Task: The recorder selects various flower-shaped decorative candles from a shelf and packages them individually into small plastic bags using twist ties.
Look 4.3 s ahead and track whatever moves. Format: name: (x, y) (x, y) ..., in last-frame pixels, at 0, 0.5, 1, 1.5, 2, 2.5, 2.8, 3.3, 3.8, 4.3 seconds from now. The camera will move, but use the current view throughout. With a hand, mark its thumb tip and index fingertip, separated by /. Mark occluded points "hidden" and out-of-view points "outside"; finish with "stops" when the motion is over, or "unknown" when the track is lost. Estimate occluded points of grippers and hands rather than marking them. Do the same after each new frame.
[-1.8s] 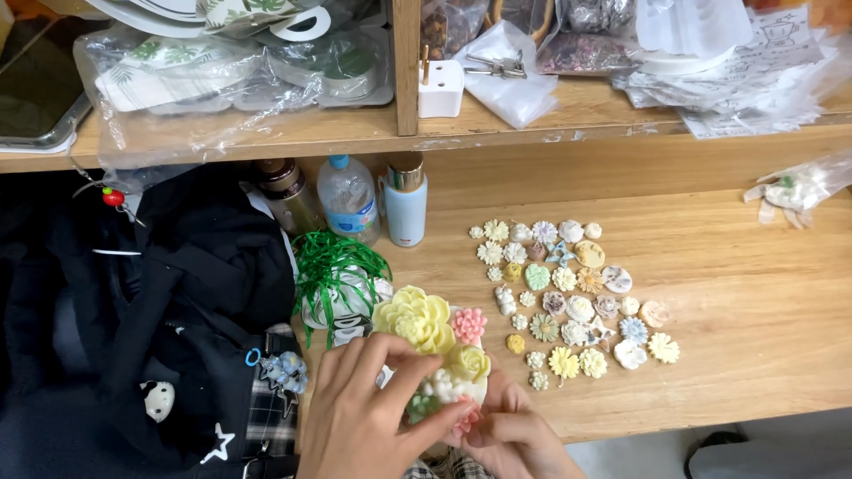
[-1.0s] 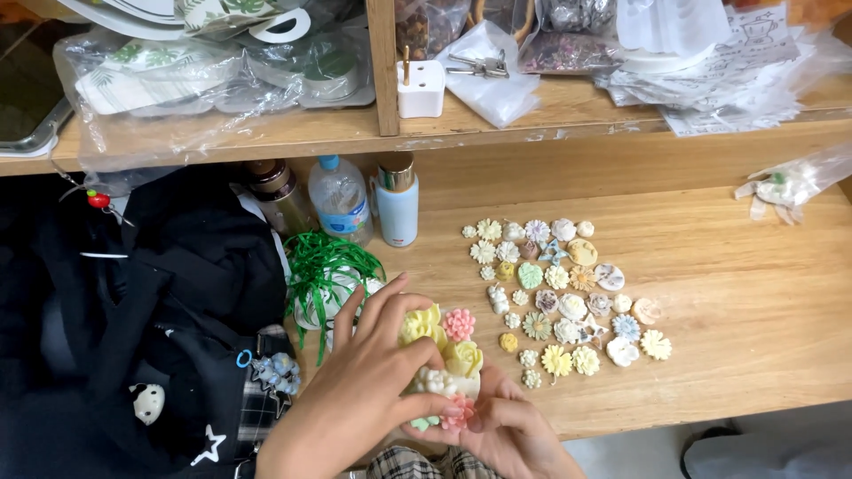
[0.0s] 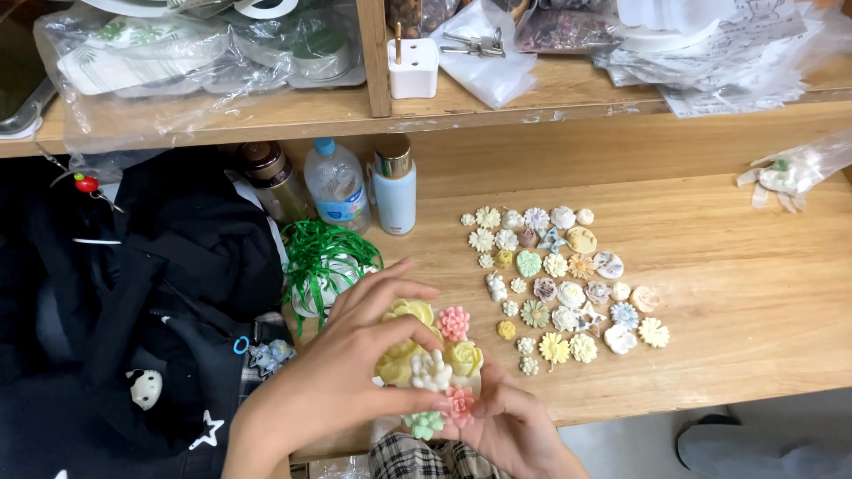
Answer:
pastel flower and succulent candle on white base: (429, 365) (430, 364) (425, 368) (423, 363) (427, 367) (419, 365) (427, 361) (443, 372) (437, 371) outside
left hand: (437, 406)/(427, 356) (446, 428)/(426, 364) (428, 476)/(433, 354) (422, 455)/(426, 363) (425, 455)/(434, 365) (412, 447)/(369, 302) (315, 366)/(346, 328) (334, 374)/(407, 340) (334, 430)/(390, 353) outside
right hand: (481, 408)/(442, 334) (476, 402)/(442, 335) (478, 394)/(437, 341) (479, 404)/(435, 336) (478, 406)/(434, 350) (488, 372)/(427, 348) (518, 353)/(440, 334) (530, 365)/(456, 350) (506, 328)/(432, 350) (433, 395)/(385, 442)

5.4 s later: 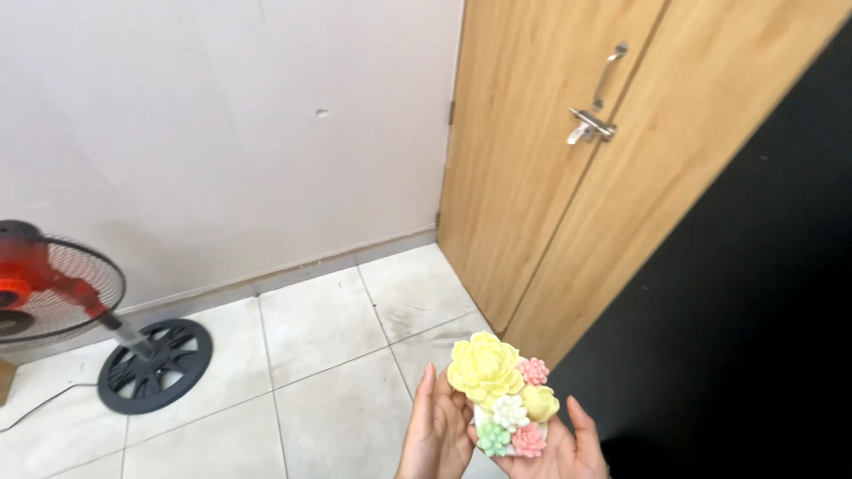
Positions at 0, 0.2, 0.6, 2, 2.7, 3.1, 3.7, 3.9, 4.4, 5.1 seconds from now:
pastel flower and succulent candle on white base: (501, 395) (416, 328) (312, 269) outside outside outside outside outside hidden hidden
left hand: (426, 373)/(478, 358) (346, 328)/(393, 305) (245, 295)/(283, 262) outside outside outside outside outside unknown
right hand: (571, 400)/(509, 376) (474, 315)/(424, 310) (357, 240)/(316, 259) outside outside outside outside outside unknown

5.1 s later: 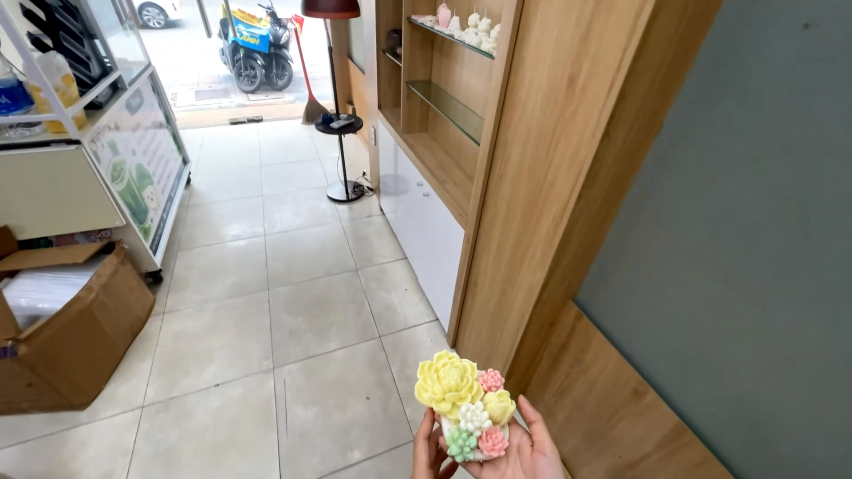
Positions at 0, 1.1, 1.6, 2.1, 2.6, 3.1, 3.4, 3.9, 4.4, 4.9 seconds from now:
pastel flower and succulent candle on white base: (465, 406) (372, 113) (385, 49) outside outside outside outside stops
left hand: (429, 409)/(454, 411) (365, 145)/(359, 120) (379, 72)/(379, 53) outside outside outside outside outside outside outside
right hand: (523, 400)/(473, 381) (399, 109)/(381, 109) (406, 46)/(393, 45) outside outside outside outside outside outside outside

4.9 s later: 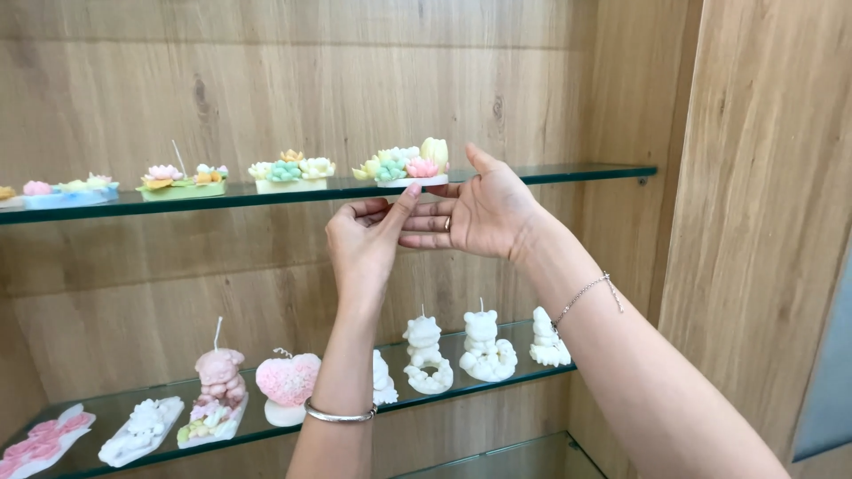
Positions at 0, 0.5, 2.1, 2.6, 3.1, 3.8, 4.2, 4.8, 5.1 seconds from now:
left hand: (412, 191)/(386, 205) (418, 186)/(399, 218) unknown
right hand: (472, 146)/(412, 186) (484, 168)/(439, 199) outside outside outside outside outside outside outside

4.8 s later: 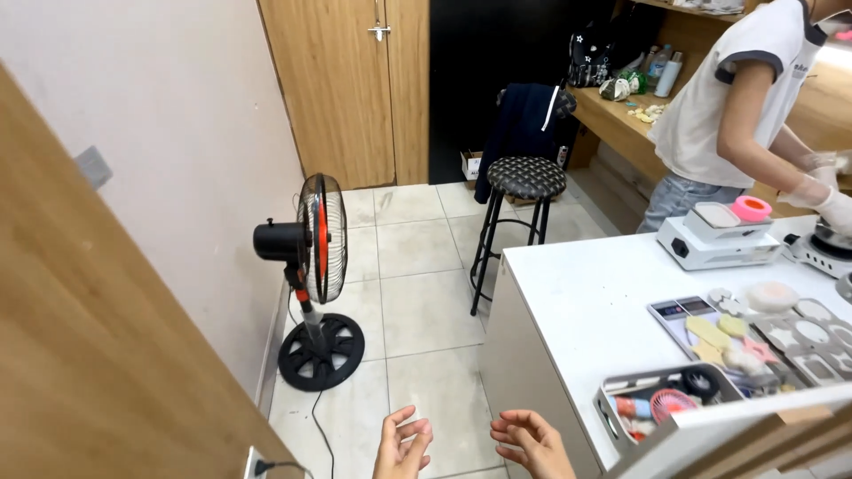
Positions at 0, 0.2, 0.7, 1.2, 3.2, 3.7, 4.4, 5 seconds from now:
left hand: (426, 429)/(412, 411) (427, 337)/(410, 330) (434, 238)/(421, 238) (435, 176)/(429, 173) unknown
right hand: (514, 425)/(505, 417) (497, 321)/(488, 320) (486, 232)/(480, 232) (467, 169)/(464, 169) unknown

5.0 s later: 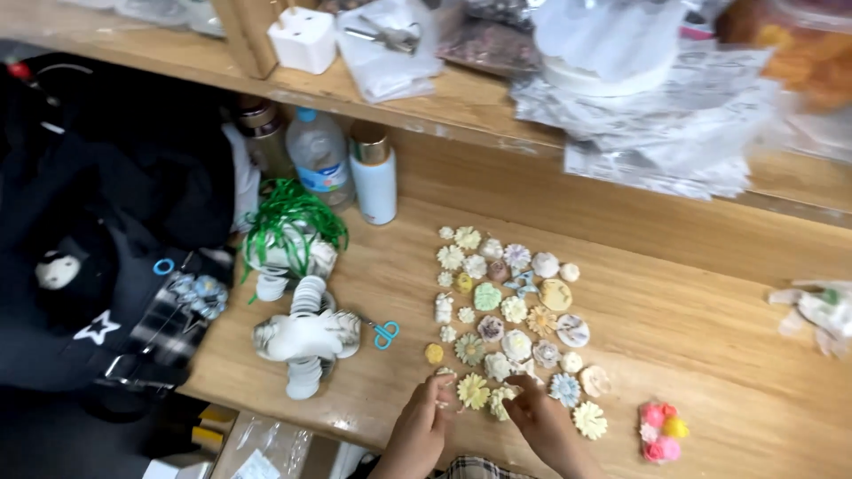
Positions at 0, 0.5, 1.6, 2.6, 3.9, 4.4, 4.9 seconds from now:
leaf-patterned foldable paper box: hidden hidden (303, 247) (278, 221) hidden (435, 318) (435, 318)
left hand: (446, 407)/(448, 388) (330, 343)/(332, 328) (276, 239)/(283, 231) (227, 212)/(242, 204) unknown
right hand: (506, 402)/(509, 383) (421, 412)/(425, 387) (418, 398)/(431, 377) (434, 395)/(446, 374) (441, 368)/(442, 343) outside unknown

